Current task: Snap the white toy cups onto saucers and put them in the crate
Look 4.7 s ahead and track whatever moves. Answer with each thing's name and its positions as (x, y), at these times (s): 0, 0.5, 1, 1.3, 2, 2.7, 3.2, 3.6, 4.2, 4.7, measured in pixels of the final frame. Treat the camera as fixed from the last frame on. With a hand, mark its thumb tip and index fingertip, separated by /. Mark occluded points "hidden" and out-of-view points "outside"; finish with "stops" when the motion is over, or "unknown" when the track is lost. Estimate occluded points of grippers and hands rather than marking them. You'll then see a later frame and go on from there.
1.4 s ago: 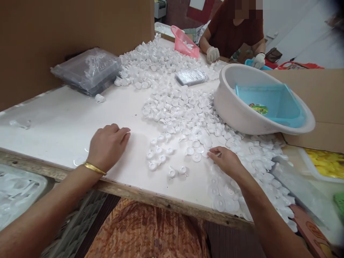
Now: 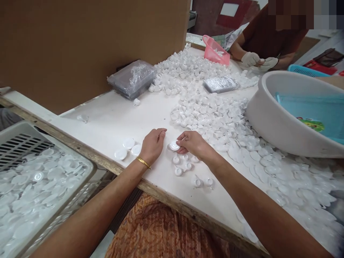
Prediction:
white toy saucer: (174, 145) (171, 143) hidden hidden hidden (130, 137) stops
white toy saucer: hidden hidden hidden hidden hidden (181, 141) (168, 141) hidden hidden hidden
white toy cup: (188, 144) (188, 144) (188, 144) (188, 144) (188, 144) (172, 143) hidden hidden hidden hidden
left hand: (163, 132)/(167, 130) (167, 133)/(171, 132) (176, 133)/(179, 122) (177, 134)/(181, 125) (159, 128)/(157, 127) (174, 145)/(175, 141) (161, 137)/(167, 134) (165, 128)/(170, 124) (174, 133)/(177, 125) (164, 127)/(160, 126)
right hand: (175, 143)/(177, 141) (172, 143)/(175, 141) (176, 146)/(176, 142) (175, 148)/(174, 143) (236, 165)/(232, 159) (185, 140)/(185, 137) (170, 140)/(171, 136) (166, 143)/(167, 139) (169, 145)/(168, 138) (248, 160)/(246, 158)

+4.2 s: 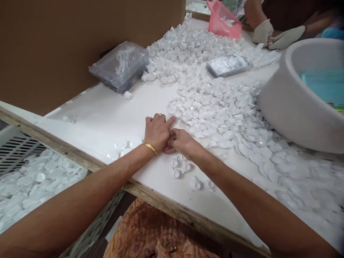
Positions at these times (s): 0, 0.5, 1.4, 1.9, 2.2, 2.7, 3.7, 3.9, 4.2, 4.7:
white toy saucer: hidden hidden (204, 157) (171, 140) (169, 143) hidden hidden hidden hidden hidden
left hand: (171, 130)/(175, 120) (158, 125)/(156, 123) (184, 155)/(184, 150) (155, 135)/(159, 132) (156, 135)/(160, 133) (172, 121)/(174, 120) (178, 129)/(178, 120) (171, 127)/(169, 124) (155, 124)/(151, 125) (153, 127)/(151, 128)
right hand: (165, 144)/(165, 137) (256, 160)/(255, 156) (217, 160)/(214, 153) (172, 139)/(171, 135) (169, 140)/(168, 138) (170, 139)/(170, 139) (172, 146)/(172, 136) (197, 149)/(196, 134) (259, 157)/(255, 150) (268, 161)/(260, 155)

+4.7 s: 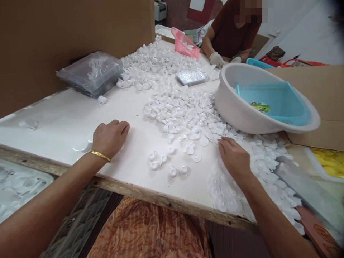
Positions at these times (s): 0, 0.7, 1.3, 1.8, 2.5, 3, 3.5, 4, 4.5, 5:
white toy saucer: hidden (154, 144) (144, 143) (144, 144) hidden hidden hidden (119, 144) stops
white toy saucer: hidden hidden hidden hidden hidden hidden (206, 143) (156, 165) (144, 159) (143, 159)
white toy cup: (152, 156) (148, 147) hidden hidden hidden hidden hidden hidden hidden hidden
left hand: (129, 126)/(129, 129) (148, 149)/(151, 145) (142, 144)/(145, 140) (142, 133)/(145, 132) (150, 128)/(154, 126) (139, 128)/(136, 130) (130, 124)/(130, 127) (153, 172)/(152, 165) (138, 164)/(144, 161) (140, 145)/(144, 138)
right hand: (223, 144)/(218, 141) (164, 147)/(160, 150) (155, 147)/(151, 151) (154, 149)/(149, 152) (155, 148)/(150, 152) (204, 143)/(201, 139) (210, 143)/(206, 139) (160, 163)/(154, 160) (147, 159)/(143, 157) (149, 158)/(143, 156)

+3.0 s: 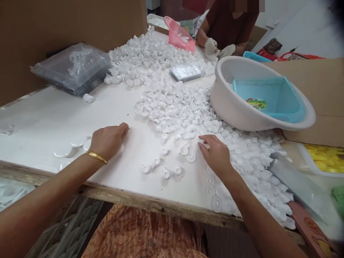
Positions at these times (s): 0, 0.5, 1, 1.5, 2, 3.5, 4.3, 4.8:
white toy saucer: hidden (196, 145) (141, 171) (126, 166) (126, 166) hidden (92, 162) (92, 162)
white toy saucer: hidden hidden hidden hidden hidden (192, 157) (138, 150) hidden
left hand: (127, 130)/(125, 132) (117, 126)/(117, 128) (143, 177)/(142, 169) (126, 169)/(134, 166) (128, 149)/(133, 141) (133, 145)/(135, 139) (132, 150)/(136, 141) (134, 137)/(141, 131)
right hand: (197, 143)/(194, 139) (203, 144)/(199, 139) (150, 167)/(144, 164) (136, 163)/(133, 161) (139, 162)/(132, 160) (192, 157)/(190, 153) (146, 146)/(146, 143) (139, 146)/(141, 144)

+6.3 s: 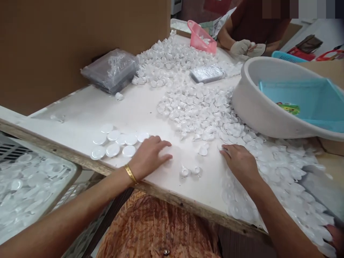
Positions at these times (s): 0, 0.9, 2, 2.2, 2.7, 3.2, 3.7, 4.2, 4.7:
white toy saucer: (220, 147) (162, 147) hidden hidden hidden (136, 140) stops
white toy saucer: hidden hidden hidden hidden hidden (219, 142) (172, 141) (166, 142) hidden
white toy cup: hidden hidden hidden hidden hidden (197, 144) (167, 143) hidden hidden
left hand: (168, 152)/(168, 144) (152, 139)/(155, 137) (170, 132)/(171, 128) (159, 128)/(157, 125) (154, 127)/(151, 128) (195, 149)/(192, 152) (165, 139)/(164, 145) (160, 137)/(163, 140) (174, 124)/(173, 124)
right hand: (225, 151)/(223, 148) (169, 146)/(169, 145) (166, 148)/(167, 145) (201, 138)/(198, 136) (231, 136)/(228, 135) (224, 142)/(222, 141) (180, 145)/(178, 147) (174, 148)/(170, 149) (175, 149)/(169, 149)

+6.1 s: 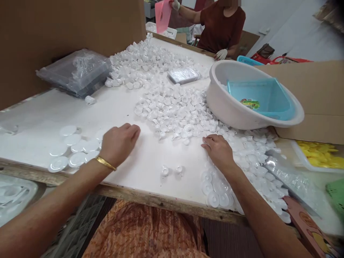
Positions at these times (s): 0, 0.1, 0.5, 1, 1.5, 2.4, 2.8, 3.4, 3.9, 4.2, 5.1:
white toy saucer: hidden hidden (200, 146) (154, 149) hidden hidden hidden (120, 147) stops
white toy saucer: hidden hidden hidden hidden hidden hidden hidden (196, 147) (157, 150) stops
white toy cup: hidden hidden (187, 145) (150, 152) hidden hidden hidden hidden hidden hidden hidden
left hand: (141, 134)/(140, 136) (159, 142)/(159, 142) (182, 143)/(181, 149) (148, 146)/(149, 148) (157, 132)/(157, 135) (144, 132)/(140, 134) (151, 132)/(151, 131) (156, 155)/(160, 143) (144, 152)/(147, 148) (152, 148)/(153, 148) (154, 150)/(152, 149)
right hand: (205, 144)/(204, 141) (202, 145)/(201, 144) (203, 147)/(201, 142) (158, 147)/(158, 144) (155, 151)/(156, 147) (181, 149)/(181, 149) (211, 141)/(212, 138) (199, 145)/(198, 144) (165, 155)/(159, 158) (162, 156)/(157, 159) (160, 150)/(161, 148)

